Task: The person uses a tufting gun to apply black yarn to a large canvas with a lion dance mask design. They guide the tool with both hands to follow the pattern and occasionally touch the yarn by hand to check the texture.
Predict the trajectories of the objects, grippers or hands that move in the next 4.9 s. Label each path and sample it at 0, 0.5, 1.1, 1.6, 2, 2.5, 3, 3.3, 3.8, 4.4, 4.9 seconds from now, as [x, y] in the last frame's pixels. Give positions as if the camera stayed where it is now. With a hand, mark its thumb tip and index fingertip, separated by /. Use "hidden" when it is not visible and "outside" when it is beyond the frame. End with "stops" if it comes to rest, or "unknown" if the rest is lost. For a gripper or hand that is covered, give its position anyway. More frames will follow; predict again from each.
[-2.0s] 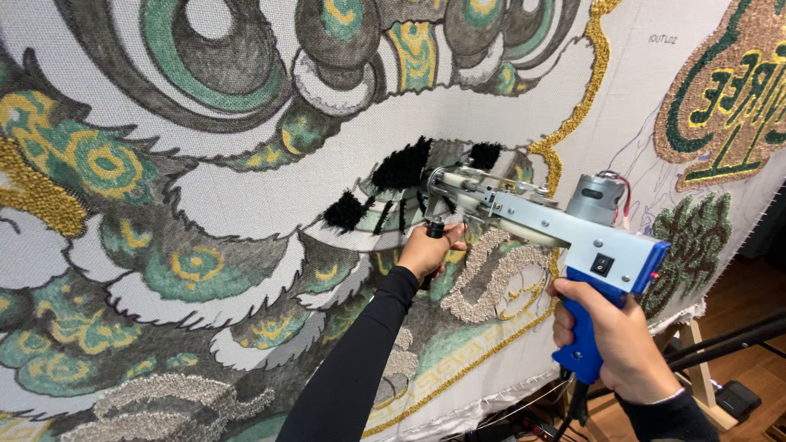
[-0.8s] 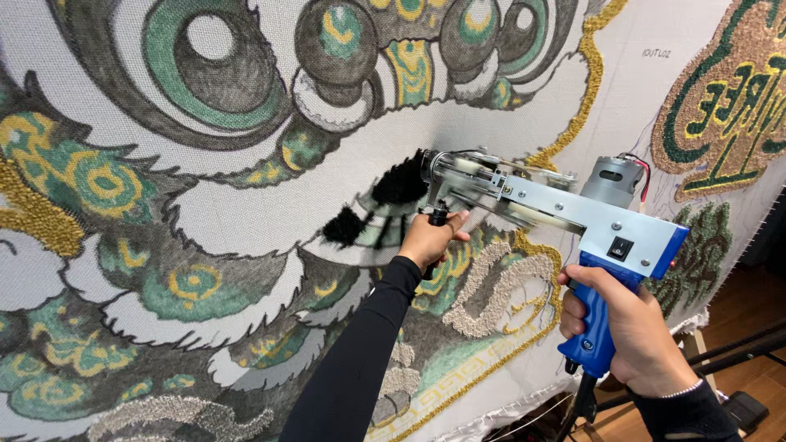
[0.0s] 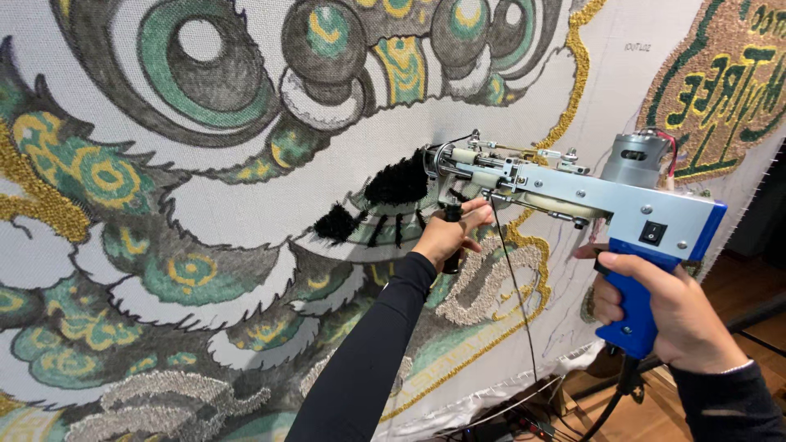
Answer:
blue and silver tufting gun: [602, 200] [647, 218] [618, 242] [603, 236] [574, 233] [550, 235] [557, 225] [556, 221] [564, 208] [574, 199] [623, 211]
left hand: [486, 210]/[487, 203] [516, 237]/[516, 243] [498, 254]/[504, 257] [492, 249]/[493, 257] [471, 236]/[474, 235] [454, 232]/[457, 235] [455, 222]/[456, 226] [455, 221]/[455, 227] [457, 208]/[459, 213] [464, 199]/[464, 207] [497, 217]/[502, 222]
right hand: [606, 258]/[578, 254] [663, 283]/[633, 282] [637, 303]/[615, 305] [619, 295]/[598, 300] [572, 283]/[559, 288] [538, 280]/[531, 291] [543, 269]/[532, 281] [542, 266]/[536, 280] [547, 255]/[541, 269] [559, 247]/[541, 257] [635, 268]/[599, 268]

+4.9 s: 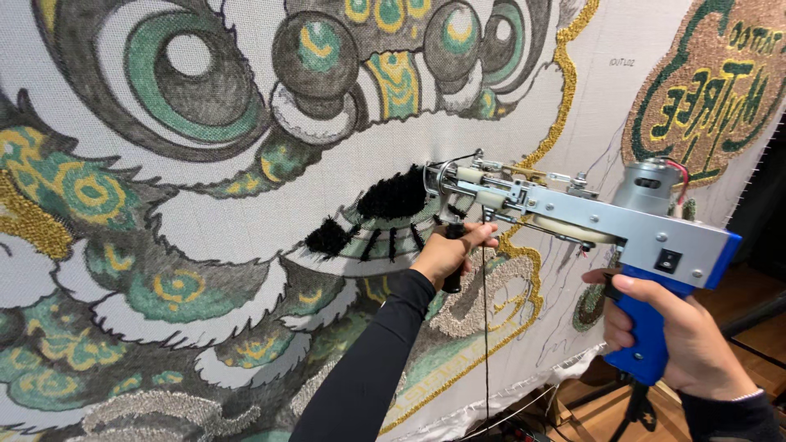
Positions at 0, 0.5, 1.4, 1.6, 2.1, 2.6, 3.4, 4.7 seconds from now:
blue and silver tufting gun: [610, 223] [635, 247] [608, 255] [606, 255] [605, 257] [600, 253] [617, 263] [606, 257]
left hand: [488, 229]/[493, 234] [501, 256]/[502, 260] [487, 263]/[489, 272] [486, 263]/[489, 271] [486, 265]/[489, 271] [484, 261]/[486, 264] [493, 271]/[495, 268] [485, 265]/[487, 262]
right hand: [623, 280]/[589, 280] [649, 308]/[616, 303] [622, 311]/[595, 313] [622, 311]/[595, 314] [618, 313]/[593, 315] [610, 308]/[594, 313] [634, 319]/[601, 319] [616, 311]/[592, 315]

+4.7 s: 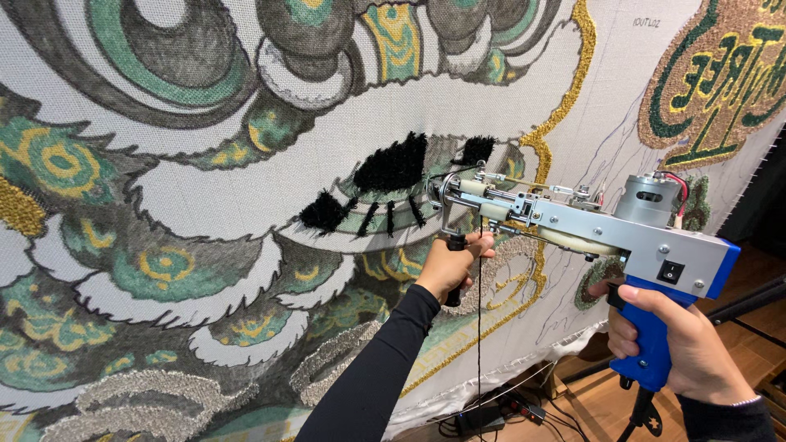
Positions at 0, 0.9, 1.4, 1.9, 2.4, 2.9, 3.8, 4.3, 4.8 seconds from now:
blue and silver tufting gun: [618, 235] [628, 239] [629, 240] [632, 240] [626, 238] [619, 234] [552, 230] [548, 229] [553, 217]
left hand: [489, 241]/[491, 237] [493, 240]/[494, 243] [493, 241]/[495, 240] [494, 243]/[497, 241] [492, 241]/[494, 241] [489, 237]/[490, 236] [452, 225]/[460, 225] [446, 219]/[454, 218] [447, 208]/[453, 211]
right hand: [625, 291]/[598, 294] [638, 296]/[609, 293] [640, 296]/[609, 294] [642, 297]/[612, 296] [637, 296]/[608, 293] [628, 290]/[597, 290] [546, 282]/[534, 284] [538, 279]/[533, 289] [543, 267]/[531, 277]

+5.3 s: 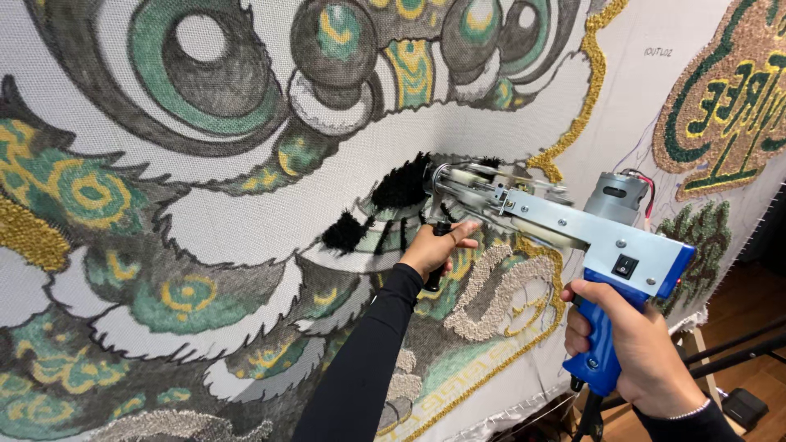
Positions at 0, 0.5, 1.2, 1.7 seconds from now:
blue and silver tufting gun: [587, 232] [592, 218] [652, 239] [683, 270]
left hand: [467, 224]/[475, 225] [469, 212]/[475, 213] [510, 235]/[515, 236] [531, 261]/[535, 263]
right hand: [580, 285]/[571, 296] [587, 271]/[574, 286] [665, 302]/[625, 300] [699, 332]/[652, 327]

